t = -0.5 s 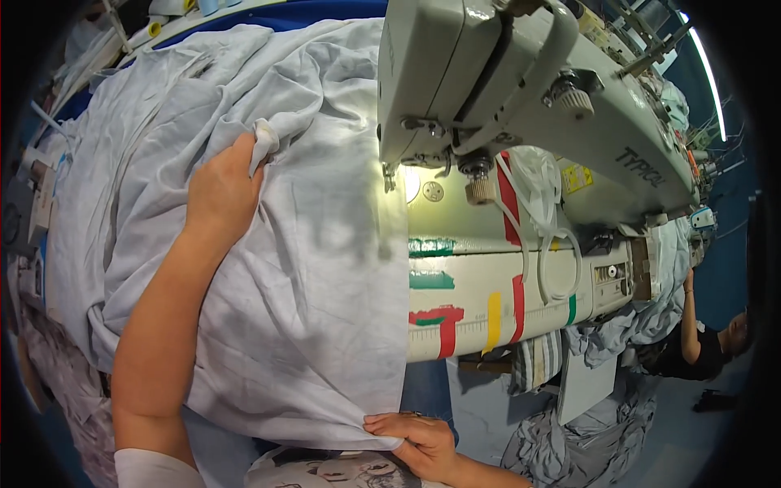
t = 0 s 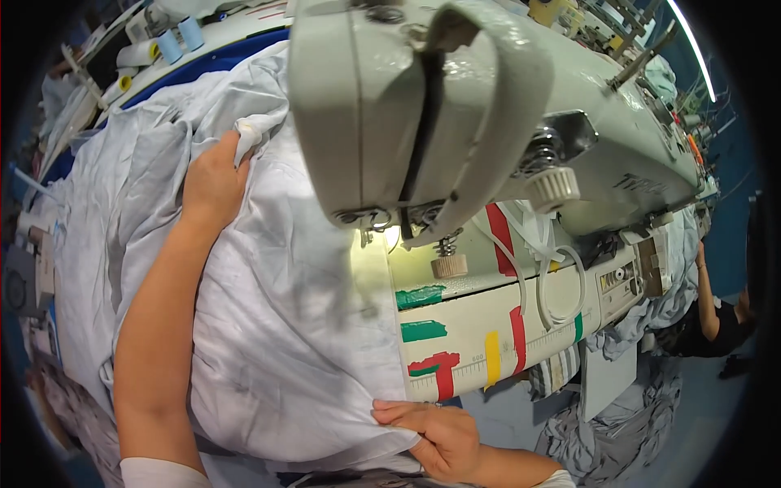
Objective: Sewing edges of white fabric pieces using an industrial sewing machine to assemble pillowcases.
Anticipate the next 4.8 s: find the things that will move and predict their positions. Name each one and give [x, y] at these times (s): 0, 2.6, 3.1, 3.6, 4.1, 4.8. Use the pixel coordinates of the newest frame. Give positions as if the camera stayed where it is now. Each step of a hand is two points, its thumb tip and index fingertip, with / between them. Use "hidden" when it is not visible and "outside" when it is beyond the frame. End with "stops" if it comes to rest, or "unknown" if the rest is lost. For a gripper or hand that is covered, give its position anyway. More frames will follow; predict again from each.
large white fabric piece: [275, 274] [239, 365] [269, 325] [269, 284] [269, 268] [228, 294]
left hand: [247, 158]/[239, 146] outside/[214, 458] [144, 290]/[141, 284] [148, 199]/[146, 202] [173, 143]/[174, 148] [89, 271]/[82, 250]
right hand: [405, 434]/[391, 420] outside outside/[395, 485] [414, 468]/[397, 457] [387, 409]/[370, 402] [393, 445]/[374, 443]

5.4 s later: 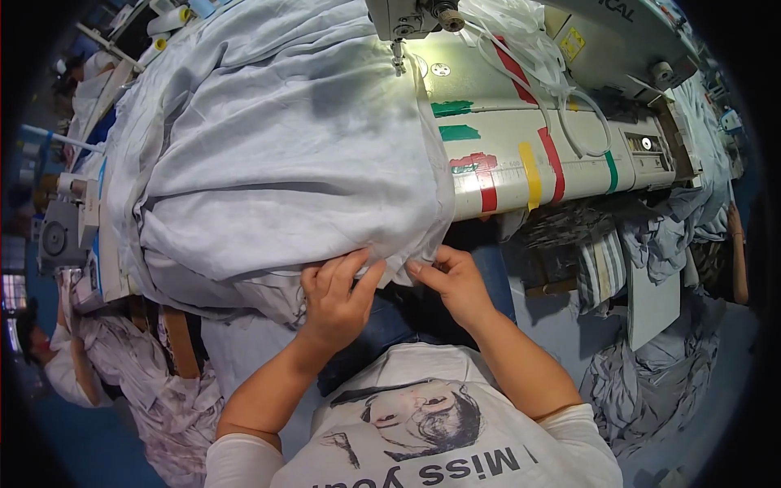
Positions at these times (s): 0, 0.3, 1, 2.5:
large white fabric piece: [293, 152] [297, 150] [312, 159] [272, 165]
left hand: [368, 285]/[377, 264] [363, 292]/[369, 284] [429, 338]/[440, 327] [118, 299]/[118, 293]
right hand: [409, 270]/[406, 254] [418, 281]/[411, 267] [444, 321]/[436, 323] [447, 303]/[426, 297]

